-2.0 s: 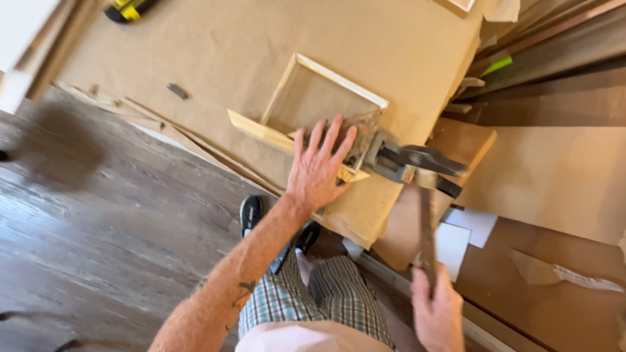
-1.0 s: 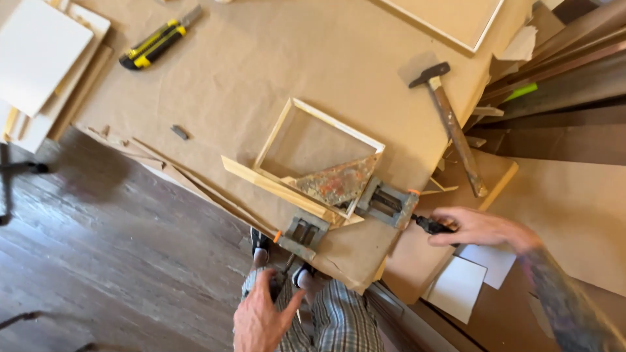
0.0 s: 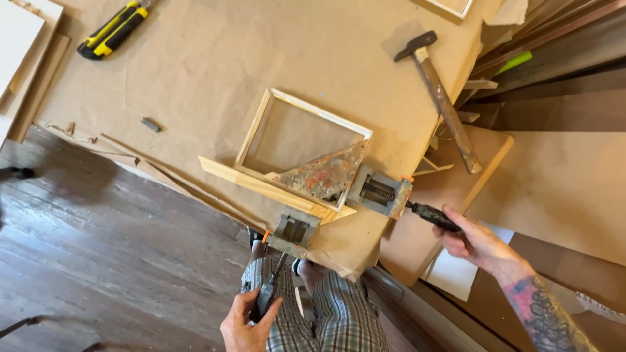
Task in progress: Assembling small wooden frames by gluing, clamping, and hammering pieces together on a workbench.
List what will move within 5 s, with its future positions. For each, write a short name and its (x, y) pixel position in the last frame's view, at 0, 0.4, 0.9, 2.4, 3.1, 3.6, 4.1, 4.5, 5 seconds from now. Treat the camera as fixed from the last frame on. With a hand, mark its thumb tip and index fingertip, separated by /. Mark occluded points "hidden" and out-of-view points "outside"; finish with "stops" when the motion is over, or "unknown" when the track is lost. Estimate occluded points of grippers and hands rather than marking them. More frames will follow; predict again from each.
small rectangular wooden frame: (304, 149) (304, 149) (304, 149) (304, 149) (304, 149) (304, 149) (304, 149) (307, 146) (362, 179)
paint-stained triangular block: (325, 176) (325, 176) (325, 176) (331, 160) (214, 76) stops
mitred wooden strip: (264, 188) (264, 188) (264, 188) (264, 188) (264, 188) (258, 179) (258, 178) (255, 177) (246, 172)
left hand: (280, 300)/(261, 295) (256, 283)/(286, 294) (264, 287)/(276, 310) (323, 193)/(312, 144) (310, 205)/(306, 202) (325, 205)/(323, 209) (321, 206)/(314, 207) (322, 201)/(328, 197) (331, 197)/(342, 132)
right hand: (444, 209)/(436, 232) (429, 232)/(443, 214) (432, 232)/(441, 221) (403, 219)/(417, 183) (434, 214)/(427, 222) (439, 233)/(455, 215) (390, 150)/(398, 133) (374, 131)/(369, 122) (442, 132)/(423, 172)

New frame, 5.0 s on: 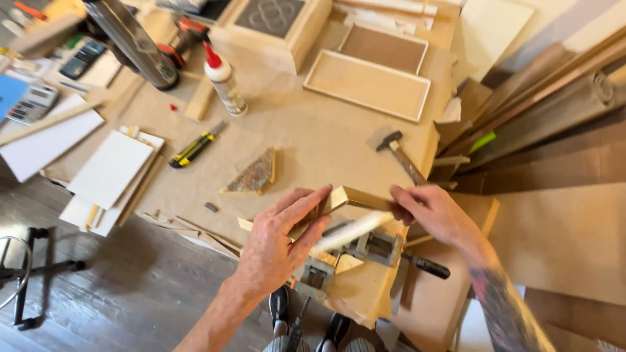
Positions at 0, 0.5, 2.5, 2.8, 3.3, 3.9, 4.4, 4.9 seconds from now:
small rectangular wooden frame: (347, 217) (346, 301) (382, 165) (409, 151) (332, 151) (322, 165) stops
yellow and black utility knife: (196, 147) (196, 147) (196, 147) (196, 147) (196, 147) (196, 147) (226, 188) (372, 334)
mitred wooden strip: (256, 230) (256, 230) (256, 230) (256, 230) (256, 230) (256, 230) (256, 230) (275, 241)
left hand: (328, 218)/(330, 190) (338, 304)/(352, 258) (384, 129)/(407, 127) (399, 105)/(415, 86) (303, 126)/(305, 122) (248, 141)/(241, 122) (221, 204)/(217, 192) (305, 269)/(310, 245)
right hand: (394, 191)/(392, 218) (353, 292)/(349, 224) unknown

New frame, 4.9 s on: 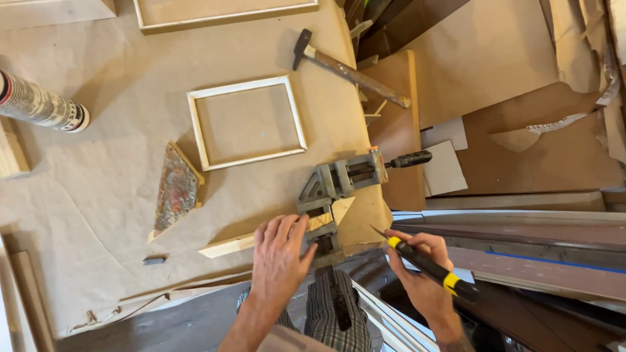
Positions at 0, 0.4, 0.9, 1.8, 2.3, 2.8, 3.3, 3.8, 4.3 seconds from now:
small rectangular wooden frame: (246, 122) (246, 122) (246, 122) (246, 122) (246, 122) (246, 122) (246, 122) (252, 119) (293, 172)
yellow and black utility knife: (426, 264) (375, 253) (381, 240) (356, 243) (238, 243) (60, 253) (74, 229) stops
left hand: (316, 245)/(306, 220) (314, 238)/(309, 222) (312, 237)/(309, 223) (293, 274)/(283, 265) outside unknown
right hand: (386, 252)/(403, 240) (355, 237)/(353, 222) (354, 237)/(351, 220) (331, 252)/(325, 239) (200, 271)/(191, 258) (50, 257)/(38, 253) (188, 141)/(192, 128) (295, 112)/(302, 101) (335, 161)/(340, 148)

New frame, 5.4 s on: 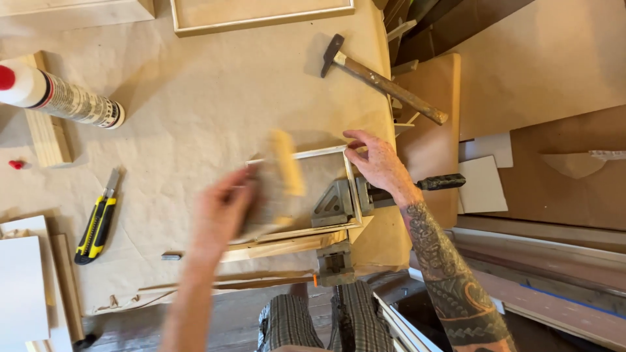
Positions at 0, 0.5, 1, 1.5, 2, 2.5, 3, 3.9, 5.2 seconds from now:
small rectangular wooden frame: (307, 193) (301, 193) (301, 194) (302, 193) (301, 195) (302, 197) (300, 195) (298, 196) (293, 198)
paint-stained triangular block: (269, 191) (334, 196) (335, 196) (335, 199) (325, 217) (324, 218) (322, 218) (330, 208) (326, 207)
mitred wooden strip: (282, 246) (282, 246) (282, 246) (282, 246) (282, 248) (284, 246) (283, 246) (303, 245) (304, 253)
left hand: (251, 185)/(251, 166) (328, 188)/(328, 172) (337, 203)/(326, 175) (337, 205)/(327, 176) (267, 248)/(281, 235) (259, 248)/(278, 239) (268, 248)/(280, 238) (280, 259)/(307, 243) (275, 249)/(282, 241)
right hand: (342, 151)/(343, 134) (348, 151)/(342, 142) (351, 151)/(343, 142) (352, 155)/(343, 140) (343, 232)/(306, 211) (347, 231)/(309, 212) (344, 233)/(309, 210) (352, 250)/(358, 244) (348, 238)/(340, 209)

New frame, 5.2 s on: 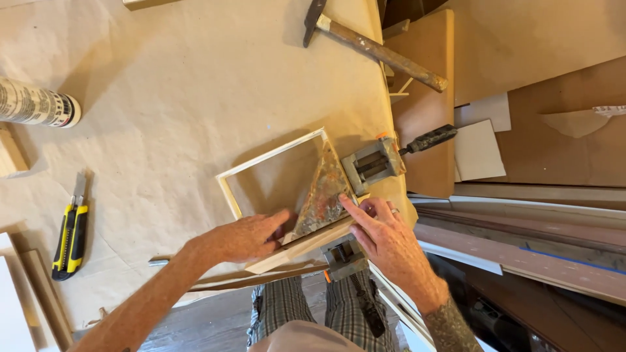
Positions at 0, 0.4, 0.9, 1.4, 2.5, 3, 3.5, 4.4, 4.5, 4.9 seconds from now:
small rectangular wooden frame: (288, 188) (291, 182) (294, 180) stops
paint-stained triangular block: (325, 196) (327, 192) (335, 185) (333, 188) (336, 185) (337, 185) (341, 181) (330, 189) stops
mitred wooden strip: (305, 243) (305, 237) (310, 236) (312, 232) (311, 228) (310, 228) (308, 230) stops
black clamp screw handle: (372, 314) (372, 314) (372, 314) (354, 320) (346, 315) (341, 316) (346, 313) (346, 313) (346, 313) (338, 319)
left hand: (275, 245)/(281, 235) (269, 233)/(280, 229) (319, 243)/(337, 227) (322, 240)/(340, 226) (330, 236)/(338, 226) (328, 234)/(336, 225) (323, 242)/(328, 213) (272, 224)/(281, 228) (271, 223)/(281, 226) (274, 224)/(275, 228)
right hand: (353, 227)/(342, 197) (352, 228)/(346, 196) (353, 227)/(348, 196) (338, 316)/(359, 297) (348, 318)/(342, 312) (339, 318)/(336, 307) (338, 239)/(343, 212) (339, 231)/(341, 203) (339, 232)/(341, 203) (359, 297)/(331, 301)

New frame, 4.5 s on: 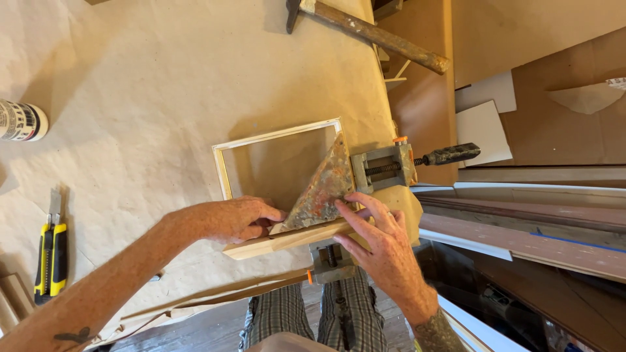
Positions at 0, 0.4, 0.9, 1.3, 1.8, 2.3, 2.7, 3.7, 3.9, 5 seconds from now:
paint-stained triangular block: (326, 191) (325, 191) (325, 191) (325, 191) (325, 191) (333, 179) (331, 177) (335, 173) (330, 170) (330, 171)
black clamp screw handle: (453, 154) (453, 154) (453, 154) (453, 154) (453, 154) (453, 154) (453, 154) (450, 149) (449, 143) (447, 140)
black clamp screw handle: (347, 329) (343, 324) (344, 316) (340, 316) (342, 312) (344, 305) (354, 318) stops
left hand: (265, 229)/(276, 231) (267, 230)/(269, 234) (265, 232)/(274, 235) (265, 234)/(272, 236) (275, 216)/(294, 199) (340, 240)/(344, 211) (357, 233)/(361, 202) (362, 222)/(356, 206) stops
right hand: (338, 236)/(338, 205) (365, 300)/(336, 305) (344, 312)/(333, 310) (347, 311)/(336, 308) (341, 306)/(336, 299) (335, 299)/(334, 318) (384, 164)/(372, 140) (444, 144)/(433, 149) (452, 151)/(451, 132) (447, 145)/(442, 141)

